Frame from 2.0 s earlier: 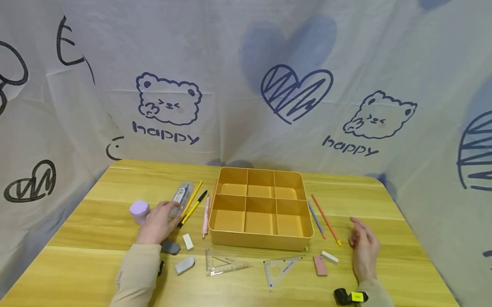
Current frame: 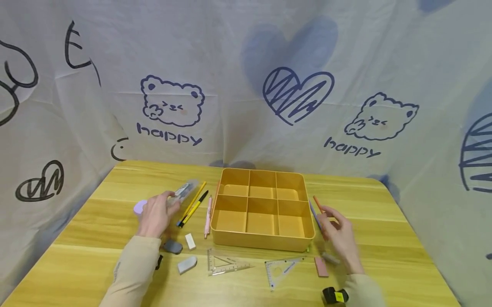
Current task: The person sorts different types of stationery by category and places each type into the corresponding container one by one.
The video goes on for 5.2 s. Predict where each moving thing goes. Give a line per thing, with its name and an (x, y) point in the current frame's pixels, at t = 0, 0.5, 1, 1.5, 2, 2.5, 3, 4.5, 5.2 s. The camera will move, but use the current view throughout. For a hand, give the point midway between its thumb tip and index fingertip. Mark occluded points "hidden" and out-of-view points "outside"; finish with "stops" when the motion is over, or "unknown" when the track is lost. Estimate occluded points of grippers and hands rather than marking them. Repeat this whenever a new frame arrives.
clear plastic compass case: (181, 195) (192, 189) (207, 185) (216, 184) (227, 188) (232, 191) stops
orange pencil with yellow eraser: (320, 206) (320, 206) (320, 206) (320, 206) (320, 206) (320, 206) (320, 206) (323, 219) (324, 220)
left hand: (179, 195) (188, 190) (199, 186) (210, 184) (222, 191) (226, 191) (221, 200) stops
right hand: (313, 207) (301, 208) (301, 208) (301, 208) (302, 208) (301, 207) (301, 207) (328, 229) (329, 232)

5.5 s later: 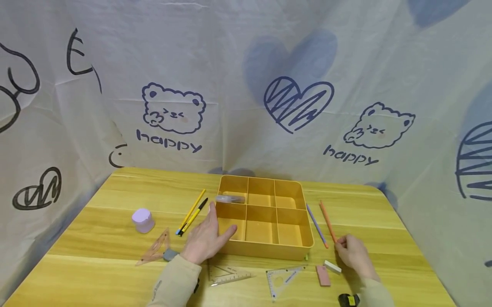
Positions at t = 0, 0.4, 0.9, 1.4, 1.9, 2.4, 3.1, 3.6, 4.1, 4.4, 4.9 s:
orange pencil with yellow eraser: (331, 228) (332, 223) (339, 221) (338, 208) (322, 201) (302, 195) (281, 200) (275, 200) (269, 202) stops
right hand: (331, 240) (332, 238) (337, 236) (341, 222) (330, 210) (308, 203) (281, 201) (275, 201) (277, 205) (304, 211) (318, 230)

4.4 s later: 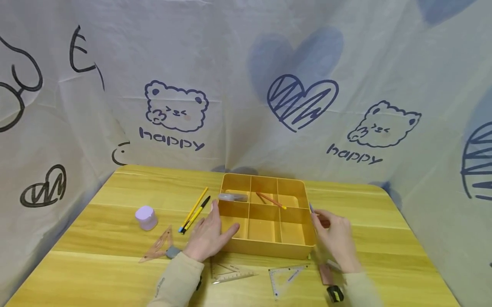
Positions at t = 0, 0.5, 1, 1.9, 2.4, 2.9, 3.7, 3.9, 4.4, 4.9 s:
purple pencil with orange eraser: (312, 209) (312, 209) (321, 225) (320, 225) (320, 225) (325, 224) (329, 221) (331, 219) (332, 209) (322, 196)
right hand: (307, 210) (320, 229) (320, 234) (320, 237) (321, 237) (323, 236) (324, 233) (325, 232) (325, 220) (321, 205)

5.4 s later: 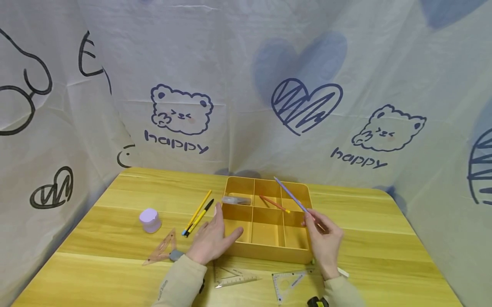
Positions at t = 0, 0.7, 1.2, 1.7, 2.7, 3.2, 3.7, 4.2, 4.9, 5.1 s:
purple pencil with orange eraser: (297, 201) (278, 208) (277, 207) (270, 202) stops
light blue pencil with green eraser: hidden hidden hidden hidden hidden hidden hidden hidden (315, 257) (317, 236)
right hand: (302, 209) (283, 211) (282, 210) (284, 208) (312, 226) (311, 233) (311, 237) (312, 241) (316, 240) (312, 243)

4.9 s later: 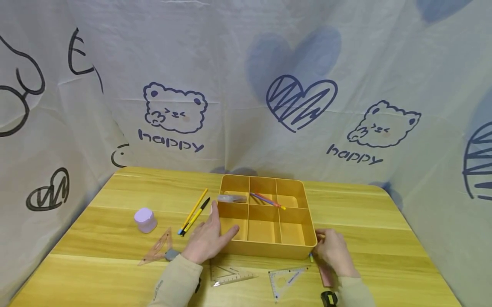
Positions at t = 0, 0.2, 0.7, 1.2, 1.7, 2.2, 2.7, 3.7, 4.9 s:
light blue pencil with green eraser: (311, 253) (314, 233) (315, 233) (317, 234) (318, 227) (320, 215) (327, 204) (286, 197) (274, 201)
right hand: (312, 236) (308, 240) (311, 246) (311, 248) (314, 240) (317, 226) (323, 212) (288, 199) (284, 202)

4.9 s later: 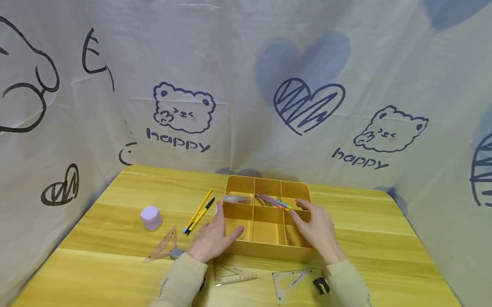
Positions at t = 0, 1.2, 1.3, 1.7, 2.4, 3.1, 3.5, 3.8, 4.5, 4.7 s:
left hand: (230, 210) (222, 204) (218, 206) (196, 212) (190, 220) (188, 224) stops
right hand: (289, 204) (309, 215) stops

